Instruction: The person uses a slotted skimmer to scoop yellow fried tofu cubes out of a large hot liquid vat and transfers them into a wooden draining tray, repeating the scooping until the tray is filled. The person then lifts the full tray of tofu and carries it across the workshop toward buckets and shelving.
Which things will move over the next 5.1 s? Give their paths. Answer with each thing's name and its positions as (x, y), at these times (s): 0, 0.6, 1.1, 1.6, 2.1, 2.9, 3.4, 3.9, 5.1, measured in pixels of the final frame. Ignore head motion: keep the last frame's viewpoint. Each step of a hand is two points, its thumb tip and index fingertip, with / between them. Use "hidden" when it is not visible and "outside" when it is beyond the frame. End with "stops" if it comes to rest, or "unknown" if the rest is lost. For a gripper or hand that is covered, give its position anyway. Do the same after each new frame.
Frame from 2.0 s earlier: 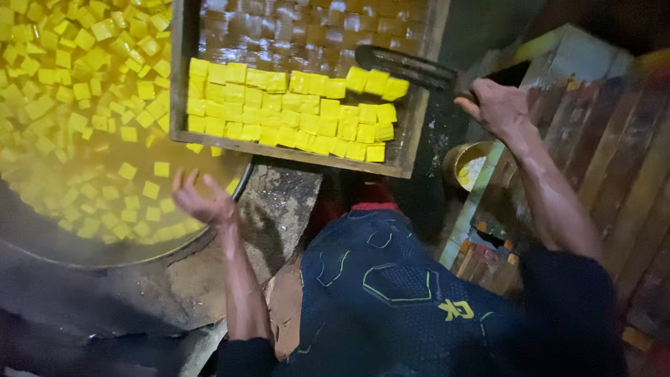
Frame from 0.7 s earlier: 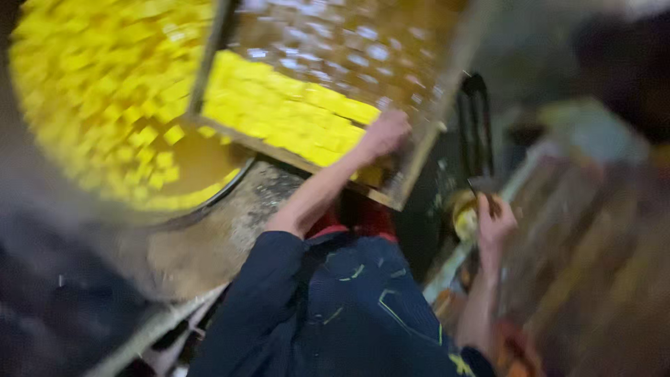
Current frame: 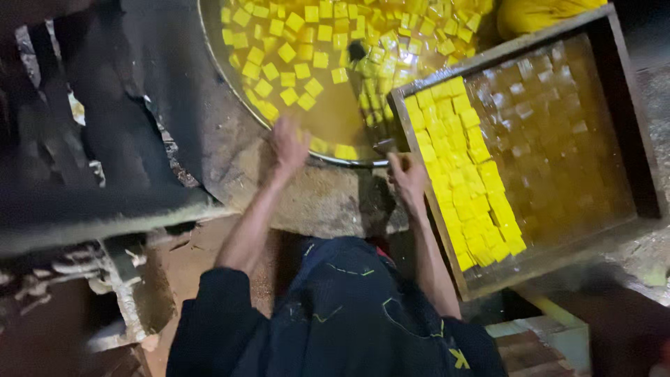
black slotted skimmer: (375, 113) (349, 90) (326, 62) (335, 100) (312, 70) (421, 100) (495, 147) (502, 150) (426, 121)
scoop of yellow tofu cubes: hidden hidden hidden (334, 92) (301, 53) (415, 70) (472, 121) (465, 125) hidden
left hand: (308, 128)/(297, 107) (326, 165)/(316, 147) (324, 165)/(317, 151) (323, 166)/(317, 152) (322, 164)/(316, 152) (309, 163)/(304, 153) (348, 148)/(349, 136) (410, 153)/(409, 142) outside
right hand: (390, 153)/(390, 158) (343, 99)/(355, 106) (325, 70)/(336, 81) (346, 121)/(354, 133) (312, 74)/(329, 83) (432, 143)/(434, 143) (493, 178)/(502, 186) (493, 188)/(498, 189) (428, 172)/(429, 175)

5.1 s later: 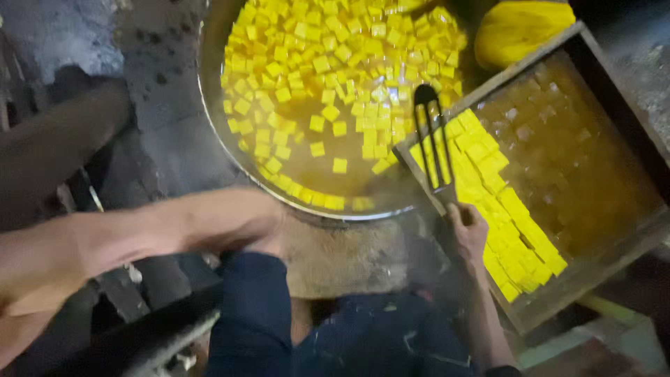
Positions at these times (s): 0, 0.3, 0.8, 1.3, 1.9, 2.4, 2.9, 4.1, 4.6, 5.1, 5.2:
black slotted skimmer: (437, 159) (364, 167) (348, 143) (342, 138) (351, 130) (346, 120) (491, 186) (560, 229) (551, 244) (555, 193) (512, 166)
scoop of yellow tofu cubes: hidden hidden hidden (339, 115) (341, 107) (334, 92) (483, 150) (499, 184) (504, 194) hidden hidden
left hand: (18, 235)/(8, 221) (310, 159)/(303, 156) (355, 226)/(345, 213) (353, 229)/(344, 218) (349, 227)/(341, 217) (340, 222)/(332, 211) (333, 223)/(329, 219) (503, 172)/(510, 162) (496, 192)/(516, 180) (351, 219)/(351, 205) (335, 223)/(332, 211)
right hand: (451, 207)/(453, 208) (384, 192)/(388, 198) (346, 144)/(356, 148) (343, 150)/(349, 159) (348, 141)/(356, 147) (352, 146)/(355, 152) (506, 234)/(505, 232) (574, 276)/(592, 280) (563, 288)/(578, 293) (557, 239)/(568, 237) (514, 224)/(517, 220)

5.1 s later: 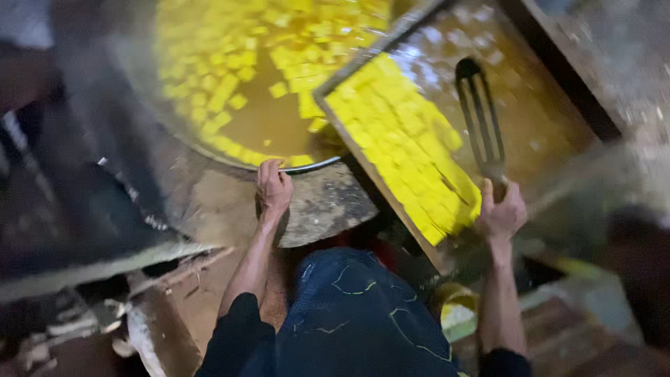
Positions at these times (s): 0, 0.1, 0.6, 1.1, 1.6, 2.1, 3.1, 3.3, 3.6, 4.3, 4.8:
black slotted skimmer: (483, 133) (433, 105) (298, 129) (260, 84) (258, 95) (284, 127) (434, 158) (498, 194) (513, 199) (542, 242) (521, 220)
scoop of yellow tofu cubes: hidden hidden hidden hidden (249, 79) (274, 120) (423, 134) (488, 173) (473, 188) (478, 196) (473, 191)
left hand: (283, 172)/(282, 158) (267, 177)/(263, 164) (264, 164)/(259, 150) (277, 172)/(270, 162) (278, 175)/(271, 166) (278, 174)/(271, 166) (264, 178)/(260, 171) (295, 172)/(290, 166) (346, 176)/(347, 167) (499, 223)/(521, 219) (442, 202)/(467, 193)
right hand: (485, 180)/(497, 178) (438, 166)/(444, 163) (307, 140)/(325, 145) (256, 89)/(273, 93) (269, 112)/(278, 122) (287, 132)/(305, 134) (452, 206)/(456, 204) (509, 242)/(515, 243) (519, 244)/(535, 249) (532, 291)/(542, 296) (525, 270)/(541, 275)

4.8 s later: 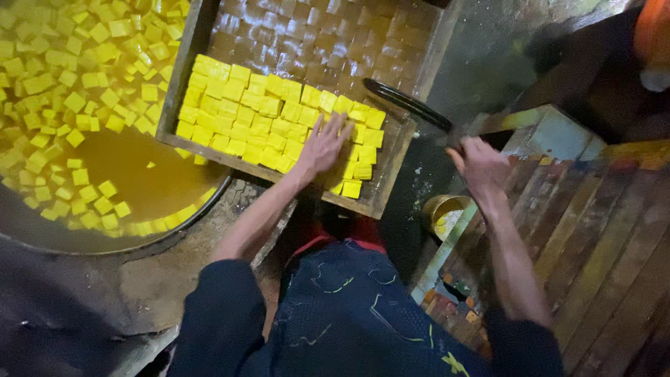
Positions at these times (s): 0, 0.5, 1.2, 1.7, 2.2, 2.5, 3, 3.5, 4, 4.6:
black slotted skimmer: (417, 109) (292, 68) (116, 155) (123, 186) (147, 151) (130, 141) (128, 185) (82, 151) (281, 64) (298, 79)
scoop of yellow tofu cubes: hidden hidden hidden (88, 190) (123, 134) (103, 125) (114, 183) (54, 139) (260, 51) (250, 71)
left hand: (340, 140)/(353, 118) (187, 216)/(169, 213) (183, 213)/(166, 209) (192, 217)/(176, 213) (193, 220)/(177, 216) (192, 220)/(175, 217) (192, 220)/(176, 217) (193, 222)/(178, 221) (159, 198)/(146, 193) (222, 69)/(214, 44)
right hand: (447, 151)/(462, 145) (333, 123)/(339, 120) (127, 157)/(141, 147) (138, 185)/(158, 177) (152, 160)/(172, 161) (149, 160)/(165, 156) (130, 192)/(154, 188) (113, 165)/(128, 166) (310, 88)/(325, 84) (328, 110)/(339, 104)

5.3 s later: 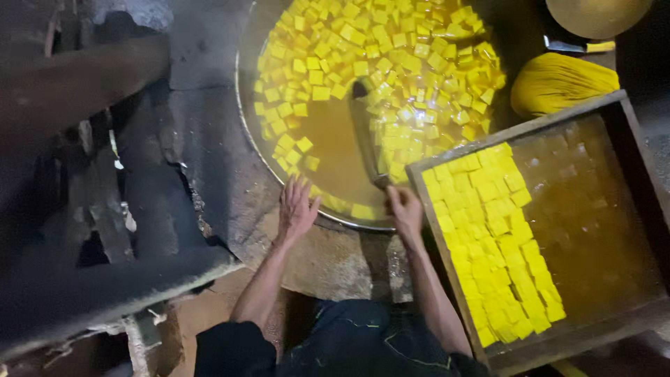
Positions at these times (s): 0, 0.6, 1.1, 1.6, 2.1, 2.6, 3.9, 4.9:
black slotted skimmer: (371, 145) (328, 74) (319, 87) (456, 155) outside outside (363, 176) (339, 128)
single yellow tofu cube: hidden hidden (299, 55) (458, 90) outside outside hidden hidden
left hand: (322, 194)/(311, 174) (327, 209)/(314, 193) (326, 211)/(315, 195) (313, 210)/(305, 200) (426, 284)/(430, 268) (468, 336)/(476, 331) (343, 207)/(334, 187) (344, 225)/(339, 204)
right hand: (389, 184)/(388, 191) (337, 91)/(345, 74) (331, 104)/(336, 113) (459, 210)/(455, 209) outside outside (374, 194)/(383, 203) (337, 136)/(348, 145)

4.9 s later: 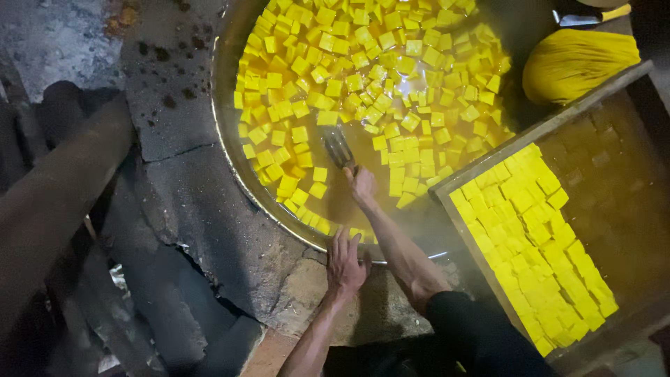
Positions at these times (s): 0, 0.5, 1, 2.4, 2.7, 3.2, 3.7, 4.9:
black slotted skimmer: (338, 149) (352, 130) (352, 149) (471, 211) (583, 246) (590, 251) (637, 367) (389, 204)
scoop of yellow tofu cubes: hidden (333, 112) (334, 121) (461, 190) (576, 228) (574, 245) hidden hidden
left hand: (367, 256)/(357, 234) (366, 251)/(356, 232) (367, 250)/(356, 235) (352, 255)/(345, 247) (364, 261)/(358, 253) (484, 261)/(485, 253) (585, 261)/(600, 251) (361, 239)/(341, 217)
right hand: (338, 159)/(351, 164) (351, 143)/(364, 147) (364, 178)/(370, 186) (488, 260)/(492, 248) (594, 287)/(606, 282) (600, 294)/(608, 282) outside (415, 235)/(416, 239)

